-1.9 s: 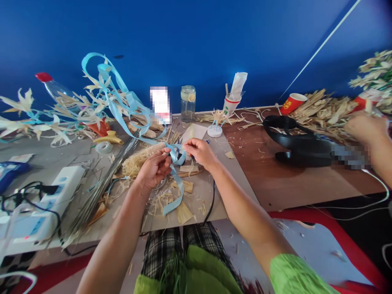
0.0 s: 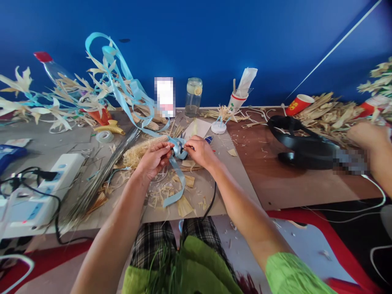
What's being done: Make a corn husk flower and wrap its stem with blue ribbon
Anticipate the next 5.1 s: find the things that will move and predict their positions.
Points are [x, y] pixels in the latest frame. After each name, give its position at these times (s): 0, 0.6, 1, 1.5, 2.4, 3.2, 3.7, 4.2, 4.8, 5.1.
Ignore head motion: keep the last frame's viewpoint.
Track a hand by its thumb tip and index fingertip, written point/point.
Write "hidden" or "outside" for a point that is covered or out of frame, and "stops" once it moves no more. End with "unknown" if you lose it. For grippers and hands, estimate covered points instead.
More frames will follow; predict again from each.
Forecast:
pale corn husk petal piece: hidden hidden hidden hidden hidden hidden hidden [190, 148] [173, 148] [177, 153]
left hand: [173, 148]/[174, 146] [171, 147]/[172, 145] [165, 144]/[166, 143] [167, 145]/[167, 142] [166, 145]/[167, 143] [167, 146]/[167, 144] [167, 146]/[168, 144] [171, 148]/[173, 146] [176, 149]/[172, 153] [175, 148]/[171, 153]
right hand: [186, 147]/[184, 150] [186, 145]/[185, 148] [193, 136]/[189, 137] [195, 131]/[194, 135] [188, 135]/[186, 138] [186, 146]/[182, 145] [191, 164]/[185, 162] [194, 149]/[191, 150] [178, 147]/[178, 144] [194, 136]/[191, 138]

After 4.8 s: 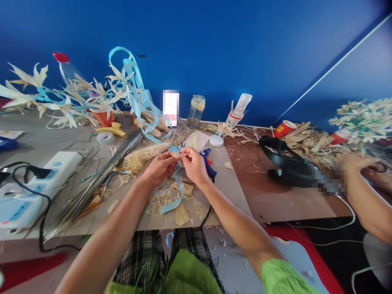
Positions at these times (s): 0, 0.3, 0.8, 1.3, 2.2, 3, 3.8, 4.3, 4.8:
pale corn husk petal piece: [176, 156] [180, 160] [180, 157] [182, 158] [184, 159] [184, 157] [178, 161] [177, 156] [181, 157]
right hand: [181, 155]/[180, 152] [197, 147]/[193, 148] [185, 156]/[186, 162] [184, 157]/[184, 160] [184, 158]/[184, 163] [184, 157]/[186, 162] [186, 154]/[187, 160] [189, 156]/[189, 161] [188, 153]/[185, 156]

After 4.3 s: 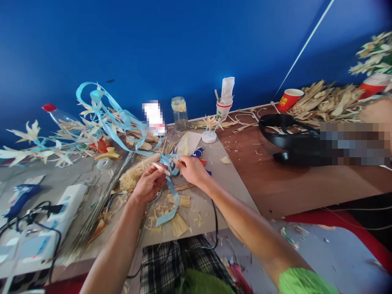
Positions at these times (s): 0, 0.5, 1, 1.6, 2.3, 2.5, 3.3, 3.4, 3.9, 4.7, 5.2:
pale corn husk petal piece: [160, 168] [166, 167] [164, 166] [172, 165] [163, 170] [163, 165] [155, 158] [151, 159] [150, 159] [155, 160] [154, 160]
long light blue ribbon: [171, 185] [171, 185] [171, 185] [171, 185] [171, 185] [171, 185] [171, 185] [171, 185] [165, 181] [166, 182] [156, 189]
left hand: [163, 168]/[162, 169] [169, 169]/[168, 171] [163, 167]/[160, 172] [170, 170]/[168, 173] [160, 163]/[159, 170] [164, 166]/[163, 170] [156, 163]/[153, 167] [153, 163]/[151, 167] [152, 164]/[149, 167] [156, 166]/[153, 168] [155, 165]/[154, 168]
right hand: [176, 163]/[178, 168] [172, 162]/[172, 165] [169, 167]/[171, 170] [175, 154]/[178, 161] [165, 172]/[165, 169] [165, 173]/[170, 176] [173, 161]/[173, 164] [168, 173]/[165, 172] [174, 169]/[171, 156] [172, 177]/[167, 173] [177, 165]/[170, 164]

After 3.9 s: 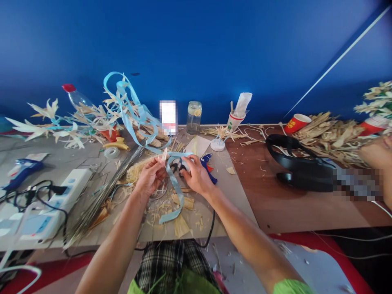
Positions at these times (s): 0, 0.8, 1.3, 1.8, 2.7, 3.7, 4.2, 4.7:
pale corn husk petal piece: [164, 157] [168, 158] [167, 159] [161, 158] [172, 164] [173, 162] [178, 166] [179, 165]
black-handled scissors: [176, 167] [176, 167] [183, 167] [183, 163] [178, 159] stops
long light blue ribbon: [173, 180] [175, 182] [174, 188] [163, 194] stops
left hand: [165, 162]/[161, 164] [169, 164]/[165, 166] [168, 163]/[165, 166] [163, 161]/[159, 162] [174, 168]/[169, 169] [173, 166]/[169, 167] [178, 168]/[173, 170] [178, 169]/[173, 170]
right hand: [183, 170]/[182, 157] [180, 178]/[175, 173] [191, 167]/[185, 165] [203, 158]/[204, 155] [193, 161]/[192, 156] [208, 152]/[207, 148] [186, 165]/[186, 153] [178, 173]/[179, 161]

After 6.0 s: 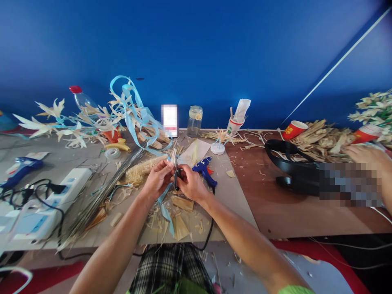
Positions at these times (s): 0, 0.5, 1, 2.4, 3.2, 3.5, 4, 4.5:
pale corn husk petal piece: [171, 159] [170, 157] [161, 156] [164, 160] [162, 158] [162, 159] [164, 158] [171, 163]
black-handled scissors: [176, 168] [178, 168] [179, 168] [179, 172] [179, 174] [180, 174] [182, 164] [174, 177]
left hand: [174, 165]/[171, 167] [171, 163]/[167, 164] [158, 158]/[155, 161] [162, 159]/[159, 159] [160, 158]/[157, 159] [159, 158]/[156, 158] [160, 158]/[157, 160] [166, 160]/[164, 163]
right hand: [173, 178]/[175, 169] [175, 176]/[175, 169] [180, 177]/[177, 172] [178, 183]/[179, 179] [178, 186]/[179, 181] [178, 184]/[180, 179] [182, 174]/[182, 165] [176, 184]/[175, 175]

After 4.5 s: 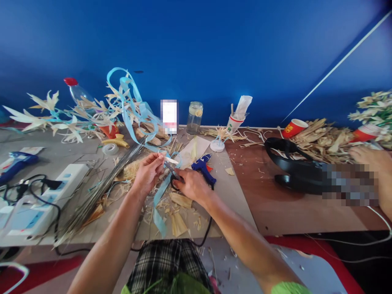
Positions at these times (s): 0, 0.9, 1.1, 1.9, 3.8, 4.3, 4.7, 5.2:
pale corn husk petal piece: [170, 160] [180, 162] [183, 161] [182, 171] [169, 154] stops
left hand: [165, 157]/[163, 159] [174, 160]/[176, 165] [176, 165]/[181, 161] [181, 174]/[182, 173] [169, 162]/[168, 162] stops
right hand: [175, 181]/[174, 172] [184, 161]/[185, 165] [187, 160]/[189, 163] [184, 170]/[188, 171] unknown

